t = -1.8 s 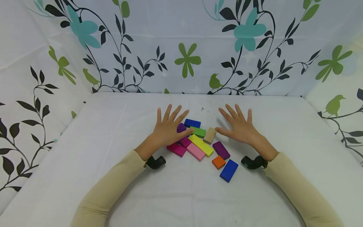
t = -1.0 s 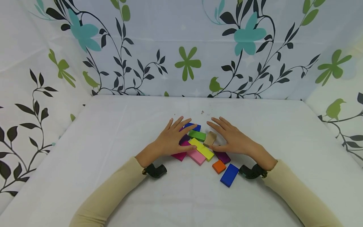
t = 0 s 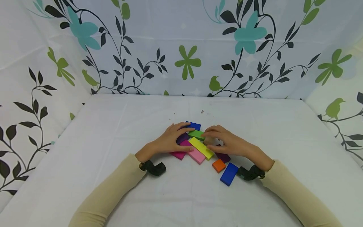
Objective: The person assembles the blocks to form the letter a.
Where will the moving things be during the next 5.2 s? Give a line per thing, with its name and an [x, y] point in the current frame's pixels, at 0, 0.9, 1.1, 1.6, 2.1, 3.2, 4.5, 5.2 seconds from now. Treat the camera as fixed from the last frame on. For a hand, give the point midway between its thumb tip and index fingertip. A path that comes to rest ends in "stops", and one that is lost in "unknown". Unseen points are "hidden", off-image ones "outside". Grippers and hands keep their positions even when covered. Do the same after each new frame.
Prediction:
right hand: [201, 142] [198, 151] [198, 151] [196, 152] [193, 151] [194, 152] [196, 153] [198, 149]

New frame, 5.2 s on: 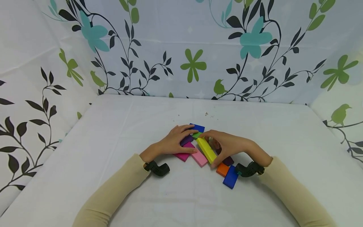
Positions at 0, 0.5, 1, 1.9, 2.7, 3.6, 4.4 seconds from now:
long yellow block: [207, 151] [211, 148] [214, 143] [221, 134] [229, 128] [236, 125] [236, 126]
right hand: [202, 151] [206, 147] [208, 143] [215, 134] [223, 128] [230, 125] [230, 126]

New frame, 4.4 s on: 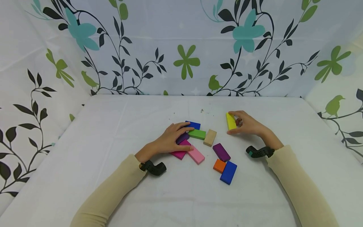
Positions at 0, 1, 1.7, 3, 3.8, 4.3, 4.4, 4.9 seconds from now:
natural wood block: [210, 137] [210, 137] [210, 137] [210, 139] [212, 140] [213, 138] [214, 138] [216, 133]
right hand: [225, 122] [224, 120] [217, 124] [209, 137] [211, 139] [213, 137] [213, 137] [216, 132]

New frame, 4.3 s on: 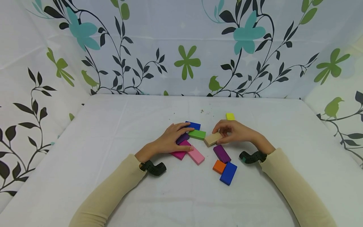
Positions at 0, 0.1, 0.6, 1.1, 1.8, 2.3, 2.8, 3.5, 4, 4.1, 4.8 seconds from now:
natural wood block: [213, 139] [214, 139] [216, 133] [219, 125] [223, 116] [223, 114] [223, 111] [223, 111] stops
right hand: [213, 138] [213, 138] [216, 133] [219, 125] [223, 118] [222, 115] [222, 111] stops

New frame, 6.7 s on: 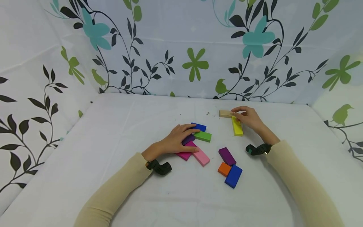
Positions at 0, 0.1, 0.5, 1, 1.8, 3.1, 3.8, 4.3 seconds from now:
right hand: [229, 112] [229, 113] [229, 115] [229, 120] [225, 126] [220, 148] [224, 157] [220, 154]

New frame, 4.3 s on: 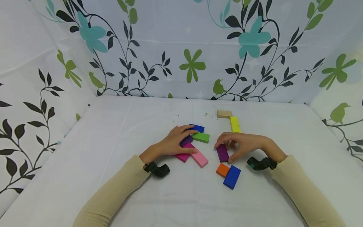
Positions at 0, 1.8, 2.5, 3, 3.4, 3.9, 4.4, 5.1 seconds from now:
purple block: [223, 153] [221, 148] [220, 138] [218, 130] [217, 127] [215, 122] [212, 118] [211, 117]
right hand: [218, 154] [219, 147] [219, 137] [218, 131] [216, 127] [214, 122] [211, 118] [210, 117]

